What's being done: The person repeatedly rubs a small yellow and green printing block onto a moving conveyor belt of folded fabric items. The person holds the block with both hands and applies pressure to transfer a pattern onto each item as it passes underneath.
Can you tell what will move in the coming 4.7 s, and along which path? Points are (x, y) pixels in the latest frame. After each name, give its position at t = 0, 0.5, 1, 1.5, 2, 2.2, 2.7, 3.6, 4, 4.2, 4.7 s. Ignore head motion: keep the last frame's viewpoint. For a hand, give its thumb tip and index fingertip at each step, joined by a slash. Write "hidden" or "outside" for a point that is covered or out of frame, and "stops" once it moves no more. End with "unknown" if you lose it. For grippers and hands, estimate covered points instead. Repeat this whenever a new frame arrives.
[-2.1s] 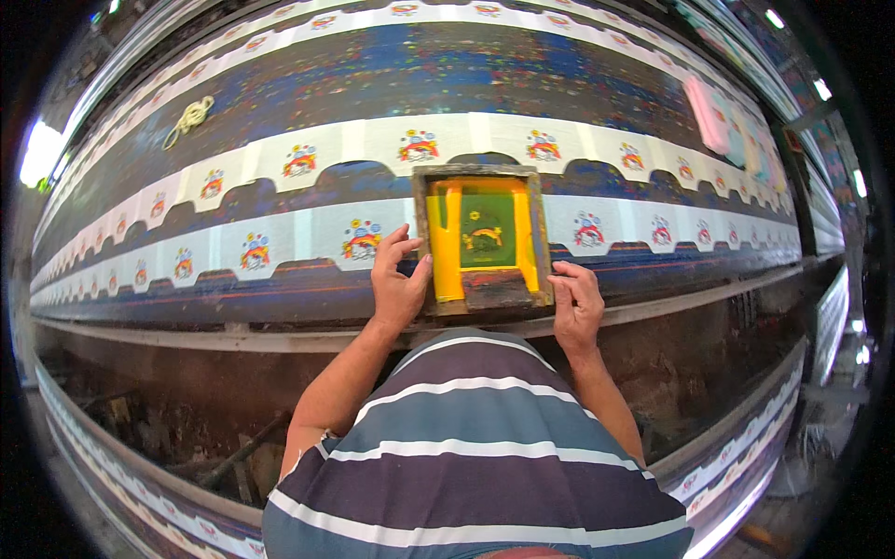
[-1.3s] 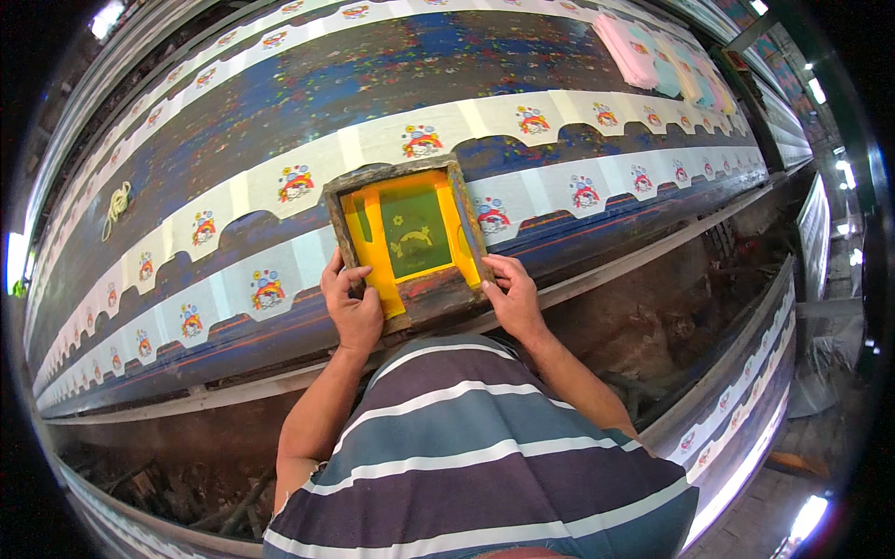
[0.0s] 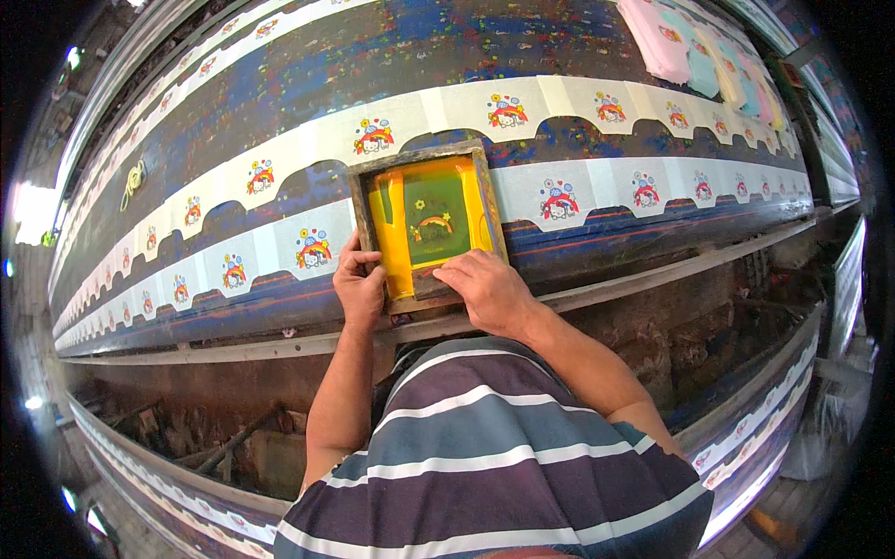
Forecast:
wooden printing screen with yellow ink: (428, 225) (432, 226) (437, 226) (436, 228) (433, 226) (468, 216) (549, 205) stops
small wooden squeegee: (445, 278) (455, 270) (458, 175) (471, 269) (483, 276) (483, 276) (483, 276) (524, 258) (532, 261) (526, 216) (532, 193)
left hand: (380, 266)/(379, 257) (382, 265)/(380, 260) (390, 265)/(391, 262) (393, 268)/(394, 263) (388, 267)/(387, 260) (419, 257)/(419, 255) (498, 243)/(499, 240) (500, 246)/(500, 244) (502, 248)/(503, 243) stops
right hand: (461, 288)/(441, 272) (456, 288)/(439, 269) (451, 187)/(426, 173) (459, 283)/(437, 263) (492, 289)/(493, 261) (534, 276)/(539, 251) (613, 266)/(616, 245) (587, 254)/(569, 238) (580, 266)/(564, 249) (573, 222)/(556, 203) (571, 191)/(552, 178)

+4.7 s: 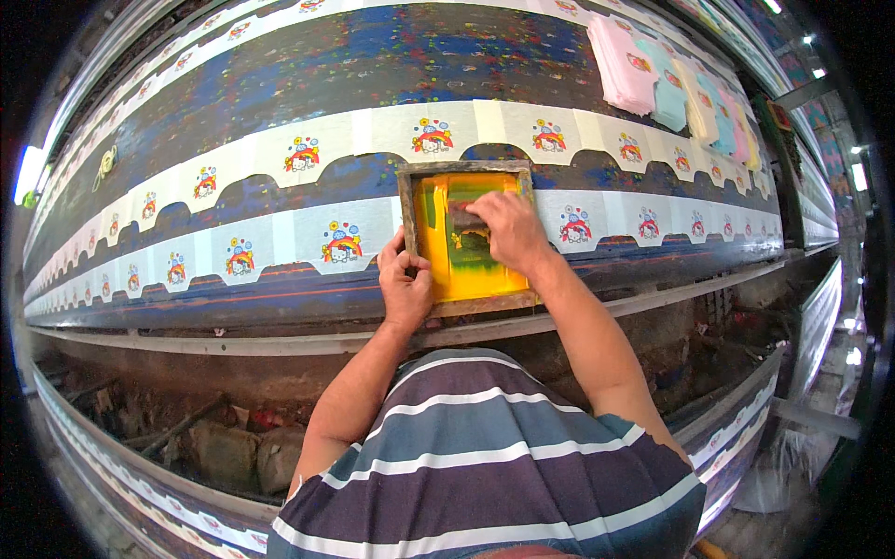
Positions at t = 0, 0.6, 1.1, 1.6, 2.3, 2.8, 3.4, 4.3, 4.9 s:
wooden printing screen with yellow ink: (468, 238) (468, 234) (529, 227) (565, 230) (559, 227) (569, 224) (571, 223) (603, 228) (638, 226)
small wooden squeegee: (478, 215) (472, 288) (496, 281) (496, 281) (525, 269) (560, 237) (568, 208) (610, 275) (610, 275)
left hand: (421, 268)/(422, 266) (419, 266)/(420, 262) (478, 258)/(482, 256) (511, 257)/(514, 253) (517, 255)/(519, 250) (530, 241)/(529, 237) (530, 247)/(532, 243) (557, 259)/(563, 250) (599, 248)/(604, 242)
right hand: (492, 221)/(473, 207) (482, 317)/(474, 295) (575, 292)/(583, 272) (611, 291)/(617, 273) (588, 280)/(576, 264) (592, 255)/(579, 238) (594, 222)/(576, 207) (637, 280)/(643, 264) (671, 275)/(676, 258)

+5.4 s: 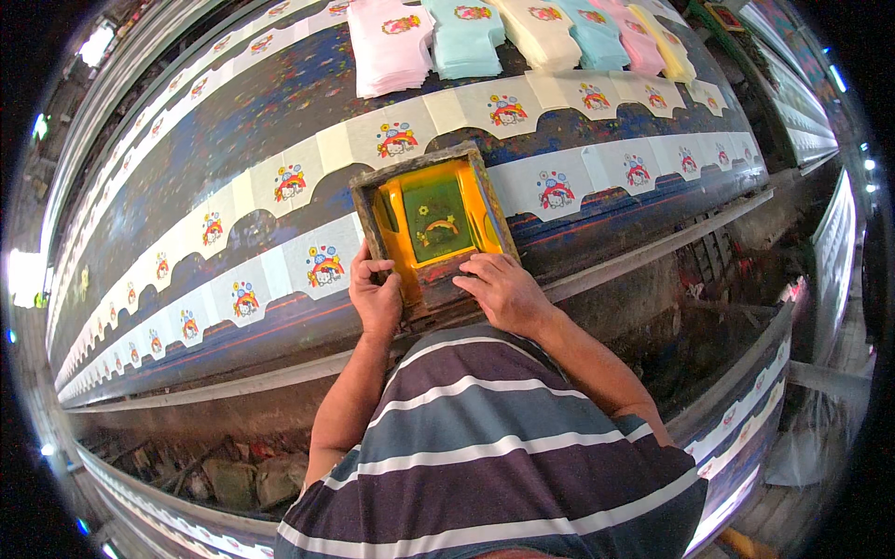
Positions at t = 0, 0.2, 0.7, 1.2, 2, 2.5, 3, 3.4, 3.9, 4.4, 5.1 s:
wooden printing screen with yellow ink: (434, 228) (436, 228) (432, 227) (433, 228) (439, 232) (436, 230) (496, 209) (547, 197) (536, 202) (541, 200) (545, 200)
small wooden squeegee: (452, 279) (449, 269) (458, 281) (452, 268) (454, 230) (463, 283) (522, 259) (522, 259) (542, 249) (555, 250) (539, 177)
left hand: (393, 273)/(389, 267) (395, 274)/(390, 267) (391, 275)/(385, 269) (391, 274)/(388, 270) (403, 274)/(401, 272) (398, 276)/(398, 270) (452, 256)/(455, 251) (498, 239)/(498, 233) (499, 242)/(497, 236) (503, 241)/(504, 238) (508, 241)/(508, 239)
right hand: (475, 298)/(458, 280) (467, 287)/(447, 272) (468, 295)/(450, 279) (463, 281)/(444, 264) (459, 240)/(436, 227) (469, 306)/(451, 284) (564, 256)/(564, 232) (607, 243)/(607, 225) (585, 256)/(570, 239) (587, 252)/(568, 235) (565, 181)/(543, 167)

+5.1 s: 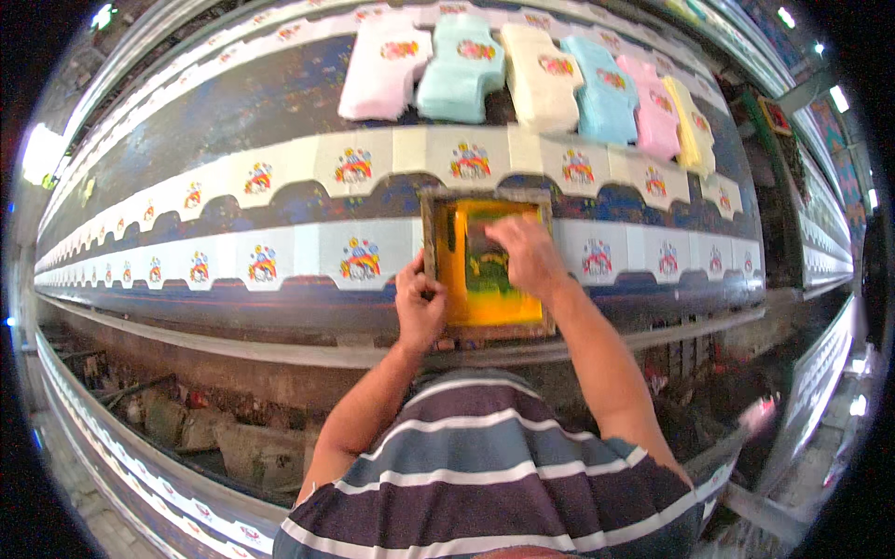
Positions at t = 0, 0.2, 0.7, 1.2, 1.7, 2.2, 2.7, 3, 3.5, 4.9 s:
wooden printing screen with yellow ink: (488, 263) (491, 257) (493, 247) (492, 252) (485, 256) (573, 260) (570, 257) (571, 256) (584, 246) (577, 257)
small wooden squeegee: (495, 236) (498, 277) (498, 303) (497, 309) (495, 310) (495, 310) (583, 305) (578, 302) (597, 290) (589, 308)
left hand: (438, 292)/(436, 290) (443, 290)/(442, 289) (449, 279)/(446, 279) (446, 278)/(445, 276) (435, 288)/(437, 283) (524, 284)/(528, 280) (525, 284)/(526, 280) (528, 284)/(528, 280) (544, 278)/(545, 277) (534, 283)/(535, 280)
right hand: (511, 251)/(491, 230) (509, 293)/(491, 272) (498, 329)/(492, 303) (494, 336)/(491, 306) (532, 322)/(544, 300) (610, 321)/(619, 300) (604, 332)/(608, 314) (595, 320)/(585, 302) (607, 298)/(594, 284) (594, 331)/(595, 306)

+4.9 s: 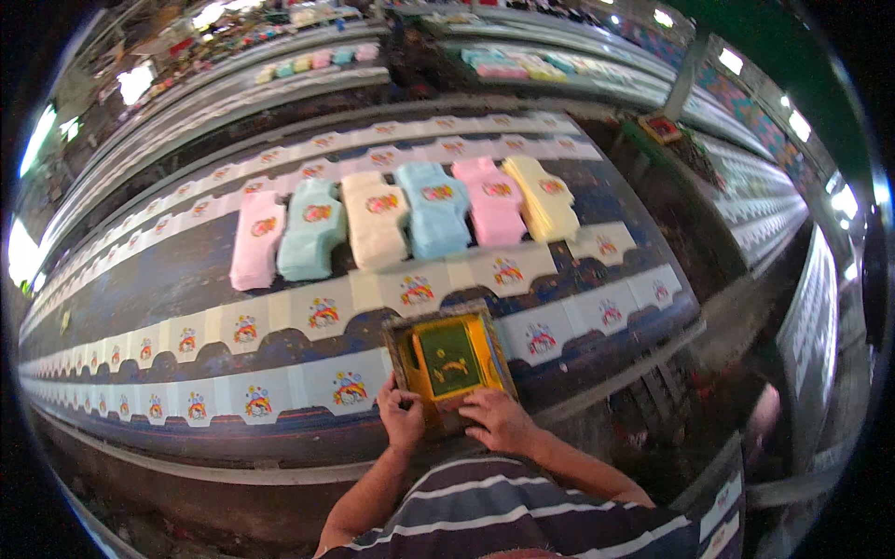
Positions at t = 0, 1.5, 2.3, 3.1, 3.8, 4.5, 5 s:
wooden printing screen with yellow ink: (449, 366) (522, 347) (529, 344) (528, 348) (554, 333) (601, 320) (592, 323)
small wooden squeegee: (463, 409) (550, 377) (545, 356) (543, 353) (574, 371) (574, 371) (616, 352)
left hand: (414, 400)/(413, 397) (490, 379)/(489, 378) (500, 378)/(499, 376) (499, 382)/(500, 379) (521, 369)/(524, 368) (569, 351)/(571, 349) (570, 354)/(570, 352)
right hand: (475, 429)/(464, 407) (563, 387)/(549, 374) (558, 364)/(543, 350) (554, 360)/(538, 350) (602, 369)/(603, 351) (645, 355)/(645, 338) (637, 364)/(635, 347)

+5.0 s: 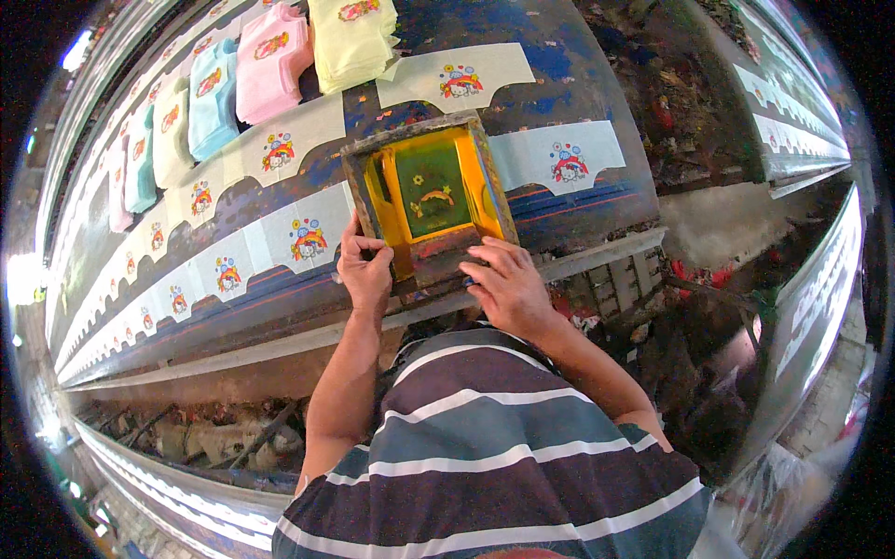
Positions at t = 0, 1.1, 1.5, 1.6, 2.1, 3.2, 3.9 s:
wooden printing screen with yellow ink: (431, 201) (434, 202) (437, 203) (437, 203) (432, 206) (434, 204) (545, 168)
small wooden squeegee: (447, 257) (483, 167) (436, 173) (432, 189) (445, 236) (452, 258) (564, 219)
left hand: (385, 247)/(379, 247) (397, 241)/(390, 220) (394, 240)/(392, 226) (392, 240)/(389, 225) (380, 241)/(365, 222) (393, 244)/(382, 223) (498, 205)/(498, 191)
right hand: (478, 286)/(467, 262) (481, 179)/(497, 156) (444, 194)/(443, 166) (442, 209)/(433, 182) (465, 234)/(441, 226) (478, 275)/(466, 249) (604, 228)/(608, 205)

